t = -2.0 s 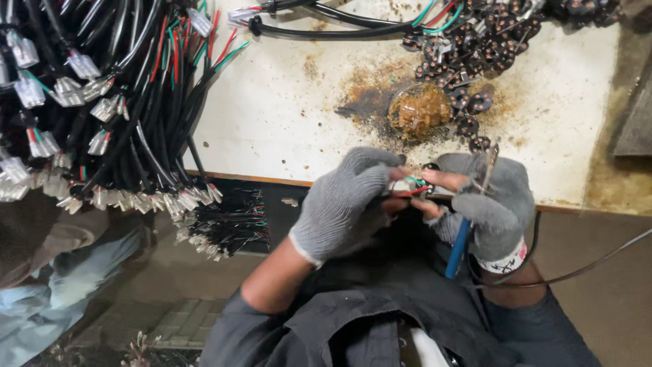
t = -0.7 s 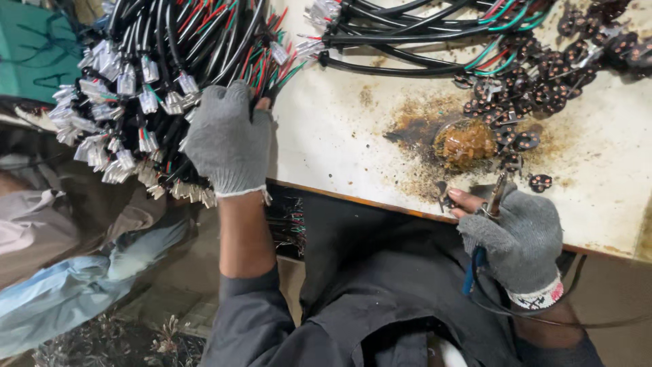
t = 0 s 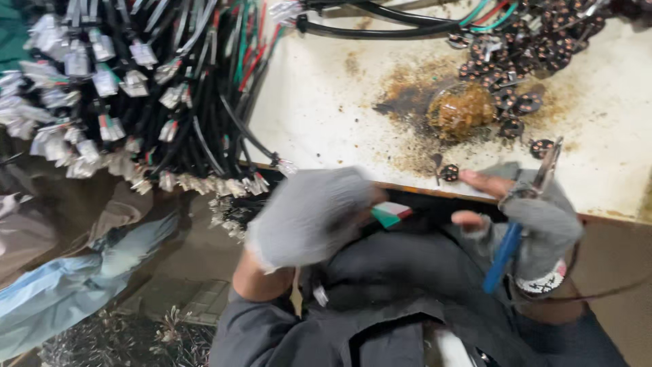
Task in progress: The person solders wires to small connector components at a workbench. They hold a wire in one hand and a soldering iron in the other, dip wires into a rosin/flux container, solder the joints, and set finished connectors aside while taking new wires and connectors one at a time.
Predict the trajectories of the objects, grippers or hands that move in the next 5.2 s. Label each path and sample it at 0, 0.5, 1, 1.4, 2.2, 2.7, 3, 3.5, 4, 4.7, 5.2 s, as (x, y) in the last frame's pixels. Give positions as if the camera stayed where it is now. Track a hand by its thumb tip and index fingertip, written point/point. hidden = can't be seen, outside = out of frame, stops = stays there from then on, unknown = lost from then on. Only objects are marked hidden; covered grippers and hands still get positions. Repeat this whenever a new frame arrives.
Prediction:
blue-handled soldering iron: (520, 216) (516, 213) (533, 261) (524, 244) (530, 218) (534, 221) (527, 219) (516, 199) (502, 199) (496, 233) (491, 246)
black cable with colored wires: (341, 216) (392, 209) (388, 211) (385, 209) (385, 204) (385, 205) (384, 207) (369, 148) (370, 140) (383, 192) (383, 190)
left hand: (365, 206)/(365, 190) (421, 231)/(426, 210) (433, 217)/(437, 196) (415, 221)/(418, 204) (439, 207)/(422, 197) (443, 210)/(435, 204) (435, 217)/(434, 206) (420, 135)/(405, 131) (424, 132)/(406, 128) (426, 197)/(418, 183) (428, 197)/(418, 181)
right hand: (496, 201)/(503, 167) (452, 215)/(454, 202) (464, 244)/(460, 226) (463, 213)/(468, 219) (457, 221)/(464, 204) (461, 214)/(467, 207) (457, 219)/(463, 211) (467, 178)/(485, 191) (459, 185)/(464, 173) (459, 240)/(485, 206) (465, 240)/(465, 221)

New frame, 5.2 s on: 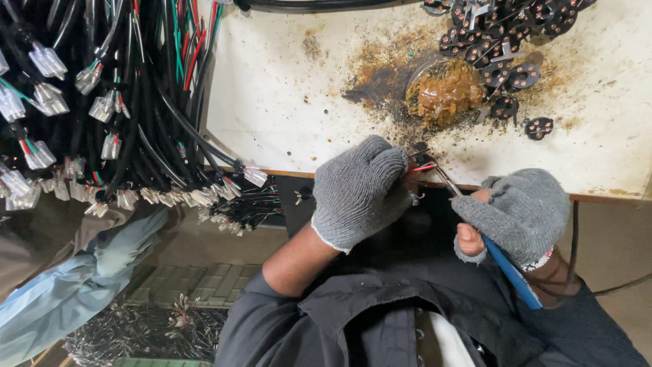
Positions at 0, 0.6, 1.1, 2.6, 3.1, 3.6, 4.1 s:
blue-handled soldering iron: (484, 229) (471, 230) (474, 232) (505, 221) (499, 185) (519, 196) (518, 193)
small round black connector: (422, 161) (422, 161) (422, 161) (422, 161) (419, 162) (437, 161) (428, 146)
left hand: (414, 185)/(402, 170) (409, 187)/(401, 171) (412, 184)/(402, 172) (417, 174)/(402, 169) (412, 193)/(408, 166) (424, 200)/(415, 181) (415, 204)/(415, 187)
right hand: (457, 223)/(456, 204) (454, 229)/(452, 215) (454, 227)/(452, 212) (479, 196)/(487, 187) (439, 174)/(440, 168) (445, 197)/(452, 189) (445, 195)/(513, 177)

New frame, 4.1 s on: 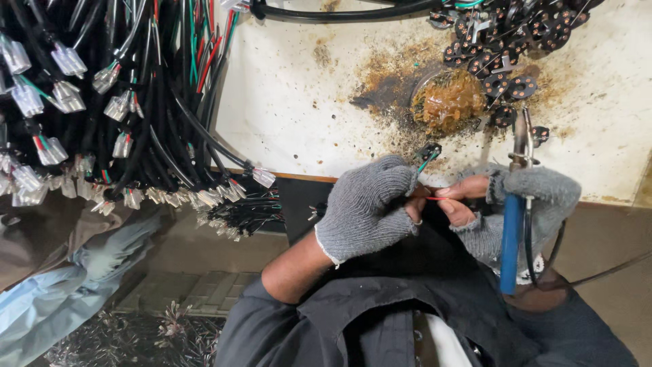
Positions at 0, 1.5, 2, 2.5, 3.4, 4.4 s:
blue-handled soldering iron: (515, 199) (519, 207) (470, 192) (483, 191) (481, 233) (481, 235)
black cable with colored wires: (375, 196) (362, 202) (371, 192) (372, 183) stops
small round black connector: (431, 152) (430, 176) (430, 178) (423, 166) stops
left hand: (417, 209)/(417, 192) (405, 233)/(394, 221) (410, 212)/(403, 197) (411, 194)/(410, 173) (417, 187)/(412, 178) (417, 187)/(413, 170)
right hand: (446, 201)/(511, 184) (436, 209)/(457, 175) (431, 183)/(434, 177) (436, 183)/(442, 167) (459, 222)/(461, 206) (465, 219)/(456, 204)

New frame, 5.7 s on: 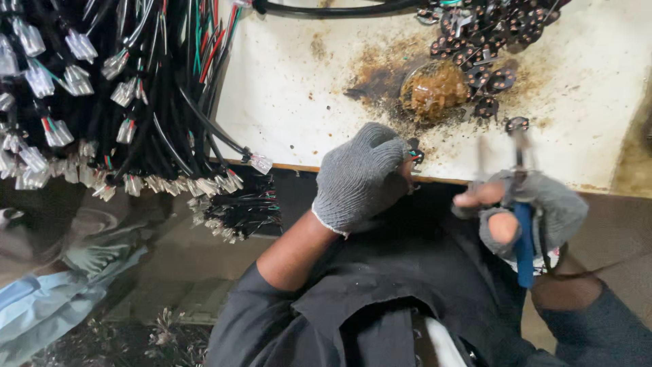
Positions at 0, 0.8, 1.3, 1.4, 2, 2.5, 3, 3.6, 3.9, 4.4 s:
blue-handled soldering iron: (523, 207) (473, 168) (479, 171) (493, 169) (474, 170) (478, 158) (481, 161) (538, 202) (492, 219) (503, 214)
black cable with colored wires: (365, 168) (366, 170) (369, 167) (369, 168) (359, 176) outside outside stops
black cable with colored wires: (204, 120) (204, 120) (204, 120) (204, 120) (204, 120) (204, 120) (201, 119) (377, 203) (359, 227) (369, 216)
small round black connector: (416, 156) (418, 158) (418, 156) (419, 155) (426, 158) outside hidden hidden hidden hidden
small round black connector: (517, 126) (444, 141) (440, 145) (443, 147) (450, 143) (450, 143) (429, 146) stops
left hand: (411, 165)/(403, 161) (411, 173)/(402, 165) (410, 161)/(404, 156) (411, 163)/(404, 155) (372, 195)/(375, 150) (456, 64)/outside (200, 114)/(149, 90) (354, 225)/(379, 195) (367, 260)/(390, 219) (412, 220)/(406, 218)
right hand: (506, 193)/(495, 187) (444, 162)/(441, 150) (441, 157)/(452, 154) (437, 161)/(449, 150) (422, 177)/(441, 155) (455, 152)/(451, 137) (430, 156)/(453, 148) (479, 187)/(487, 174) (427, 220)/(431, 210) (434, 215)/(437, 210)

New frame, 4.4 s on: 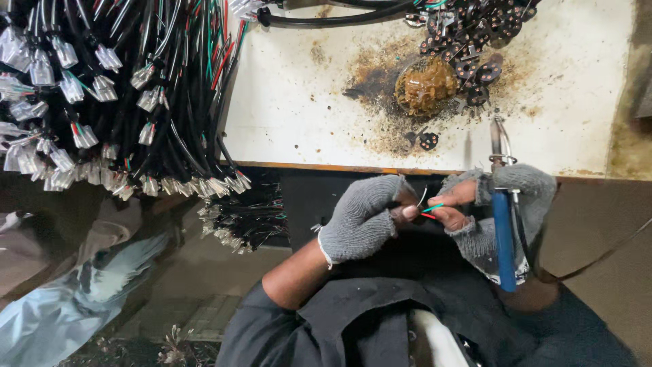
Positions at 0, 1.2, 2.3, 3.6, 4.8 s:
blue-handled soldering iron: (501, 202) (498, 185) (504, 158) (482, 217) (477, 221)
black cable with colored wires: (372, 212) (362, 204) (354, 143) (362, 175) (369, 175)
left hand: (414, 213)/(408, 212) (415, 203)/(407, 198) (403, 128)/(385, 123) (406, 179)/(408, 162) (416, 165)/(404, 159)
right hand: (435, 207)/(437, 203) (423, 199)/(437, 196) (445, 158)/(484, 153) (449, 212)/(457, 195) (450, 214)/(453, 202)

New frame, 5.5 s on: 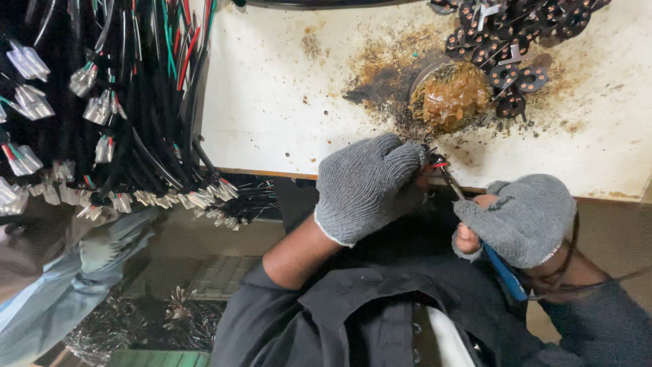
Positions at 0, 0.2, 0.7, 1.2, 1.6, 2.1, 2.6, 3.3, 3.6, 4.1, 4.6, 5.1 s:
blue-handled soldering iron: (479, 232) (479, 230) (500, 227) (516, 186) (503, 180) (522, 180) (519, 184) (537, 174) (533, 177) (525, 177) (515, 180) (483, 180)
black cable with colored wires: (372, 175) (371, 174) (372, 174) (372, 172) (373, 173) (372, 188) (370, 187) (341, 120) (342, 120) (343, 179) (386, 209) (361, 177)
small round black connector: (436, 161) (436, 161) (436, 161) (436, 161) (434, 161) (434, 168) (434, 152) (389, 50) (391, 53) (424, 156) (460, 199) (424, 169)
left hand: (424, 175)/(414, 166) (427, 170)/(413, 166) (425, 172)/(411, 167) (425, 179)/(413, 163) (425, 172)/(412, 163) (432, 203)/(428, 176) (419, 203)/(417, 187) (408, 109)/(391, 108) (409, 110)/(390, 110) (407, 209)/(387, 199) (430, 261)/(413, 244) (407, 188)/(402, 173)
right hand: (463, 227)/(461, 217) (458, 223)/(455, 209) (471, 215)/(481, 202) (486, 178)/(482, 163) (443, 167)/(470, 157) (439, 177)/(451, 177) (444, 190)/(465, 180) (467, 165)/(532, 159) (461, 172)/(524, 167) (453, 175)/(470, 153) (445, 195)/(457, 174) (430, 174)/(439, 156)

